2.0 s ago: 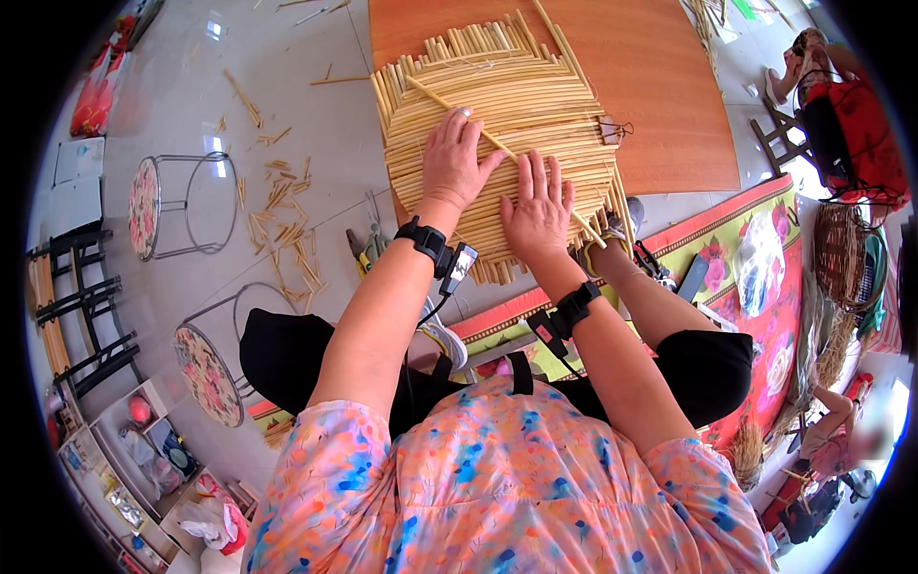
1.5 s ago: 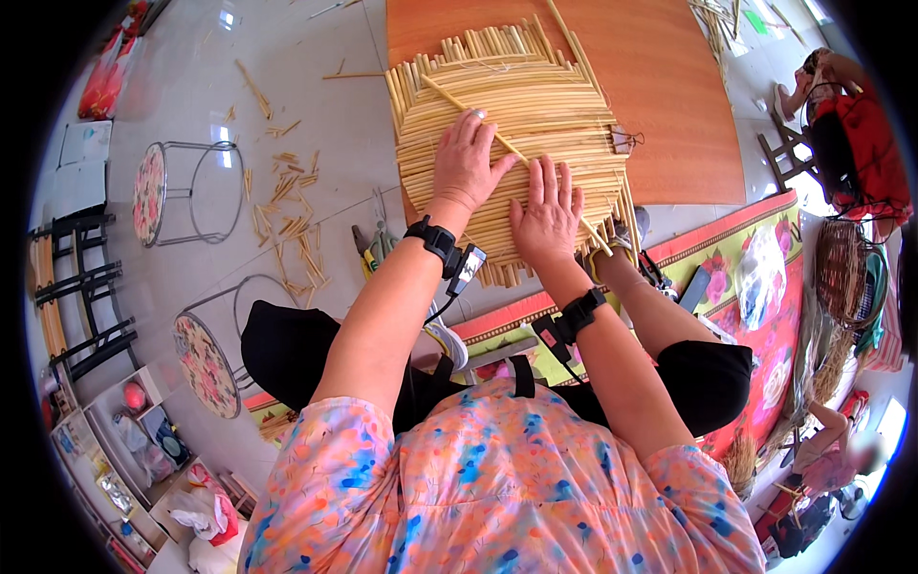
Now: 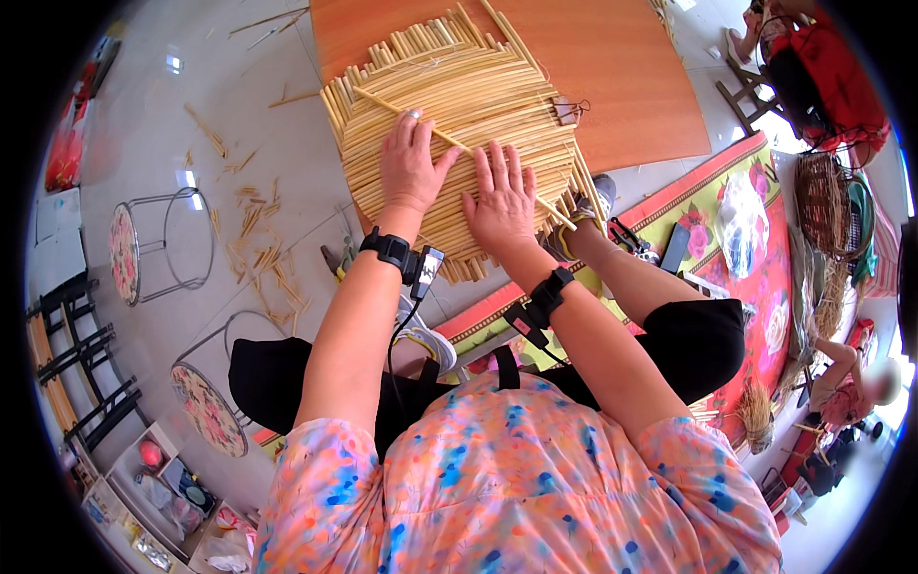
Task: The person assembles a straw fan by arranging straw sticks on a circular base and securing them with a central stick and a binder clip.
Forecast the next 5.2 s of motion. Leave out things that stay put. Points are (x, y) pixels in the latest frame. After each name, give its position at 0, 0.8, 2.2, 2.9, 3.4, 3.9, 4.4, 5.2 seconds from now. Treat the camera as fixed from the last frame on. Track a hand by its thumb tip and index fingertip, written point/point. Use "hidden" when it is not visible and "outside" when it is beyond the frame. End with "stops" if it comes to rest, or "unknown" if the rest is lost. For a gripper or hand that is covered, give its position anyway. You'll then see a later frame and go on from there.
long single straw stick: (466, 149) (467, 149) (462, 145) (479, 139) (465, 157) (455, 163) (449, 162) (444, 146)
left hand: (458, 149)/(433, 123) (459, 149)/(433, 123) (462, 153)/(437, 115) (441, 141)/(430, 123) (436, 172)/(431, 158) (428, 243)/(422, 215) (412, 244)/(414, 219) (406, 248)/(407, 221)

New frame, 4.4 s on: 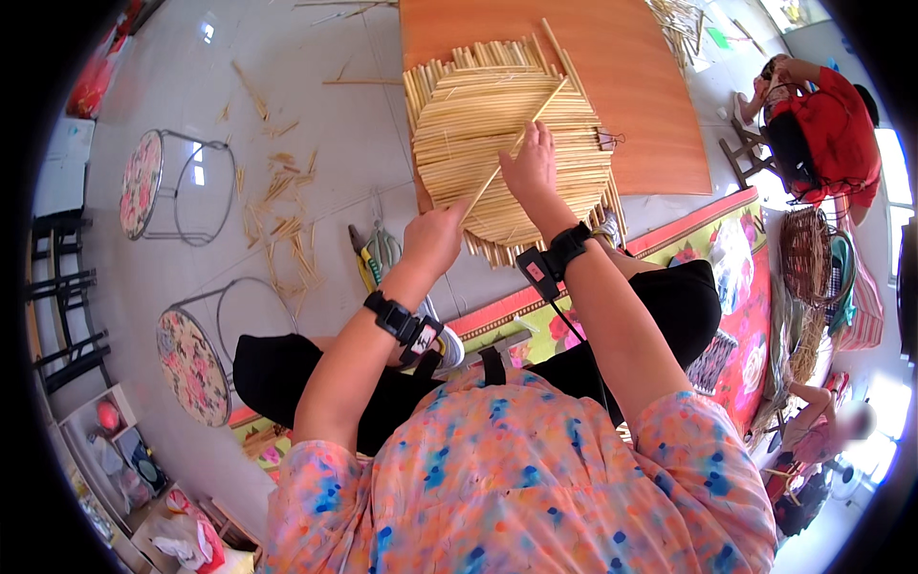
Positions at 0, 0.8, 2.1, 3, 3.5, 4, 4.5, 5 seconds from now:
left hand: (458, 228)/(463, 205) (451, 230)/(457, 205) (428, 228)/(426, 203) (297, 183)/(294, 166) (298, 184)/(295, 166) (311, 186)/(305, 169) stops

